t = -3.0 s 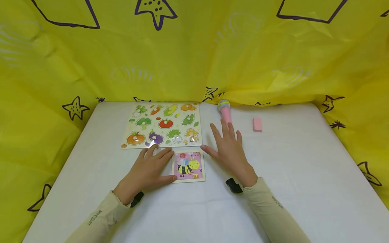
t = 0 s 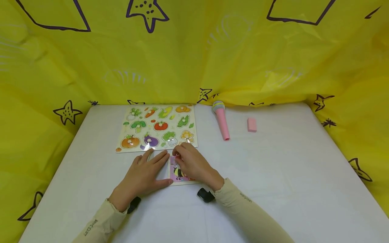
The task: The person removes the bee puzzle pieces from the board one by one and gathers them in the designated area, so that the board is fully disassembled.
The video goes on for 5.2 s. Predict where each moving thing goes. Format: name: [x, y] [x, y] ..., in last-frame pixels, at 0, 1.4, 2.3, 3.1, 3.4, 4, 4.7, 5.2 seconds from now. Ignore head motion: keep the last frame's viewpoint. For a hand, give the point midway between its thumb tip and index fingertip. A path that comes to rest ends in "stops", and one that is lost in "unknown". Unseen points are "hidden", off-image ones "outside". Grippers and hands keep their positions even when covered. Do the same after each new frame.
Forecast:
pink corner puzzle piece with red mark: [176, 157] [198, 155] [222, 151] [234, 146] [238, 146] [244, 144] stops
right hand: [177, 158] [202, 152] [227, 148] [239, 143] [244, 142] [250, 142] [250, 144] [244, 142]

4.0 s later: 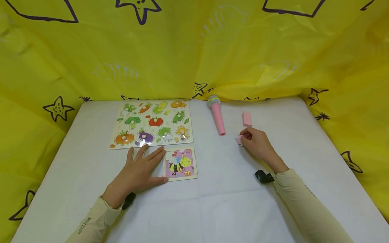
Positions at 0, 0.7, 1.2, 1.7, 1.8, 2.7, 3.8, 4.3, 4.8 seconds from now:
right hand: [245, 137] [245, 139] [239, 137] [220, 138] [217, 139] [184, 149] [176, 157] [177, 158] [178, 154]

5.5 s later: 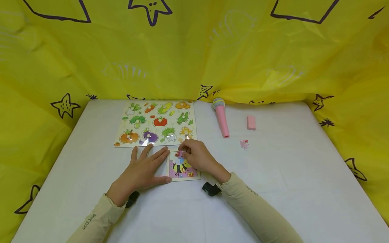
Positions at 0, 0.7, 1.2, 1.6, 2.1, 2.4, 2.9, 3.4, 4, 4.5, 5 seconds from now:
pink edge puzzle piece with heart: [180, 154] [179, 156] [186, 153] [194, 153] [204, 153] [211, 151] [223, 150] [233, 149] [249, 145] [255, 143] [256, 143]
right hand: [183, 153] [183, 154] [189, 151] [199, 151] [210, 151] [218, 150] [229, 148] [239, 148] [255, 144] [261, 141] [261, 143]

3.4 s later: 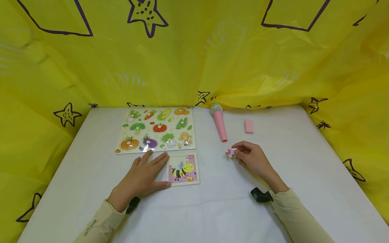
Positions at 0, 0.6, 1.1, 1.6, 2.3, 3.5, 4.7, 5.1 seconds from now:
pink edge puzzle piece with heart: [231, 153] [247, 148] [253, 146] [254, 146] [256, 146] stops
right hand: [236, 151] [252, 146] [258, 144] [259, 146] [260, 147] [228, 146] [191, 166] [190, 166]

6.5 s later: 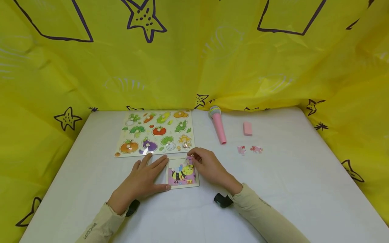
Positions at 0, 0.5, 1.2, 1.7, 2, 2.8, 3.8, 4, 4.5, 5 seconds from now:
pink corner puzzle piece with bee antennae: [191, 161] [202, 159] [227, 156] [242, 154] [251, 154] [268, 148] stops
right hand: [192, 159] [206, 157] [231, 155] [247, 152] [256, 152] [274, 145] [274, 148] [274, 148] [273, 146] [248, 146]

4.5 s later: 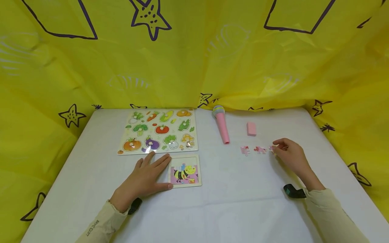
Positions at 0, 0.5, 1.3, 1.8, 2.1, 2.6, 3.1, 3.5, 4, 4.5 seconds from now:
right hand: [277, 147] [252, 147] [207, 154] [184, 165] [177, 168] [177, 170] [177, 173] [177, 172] [178, 169] [179, 168]

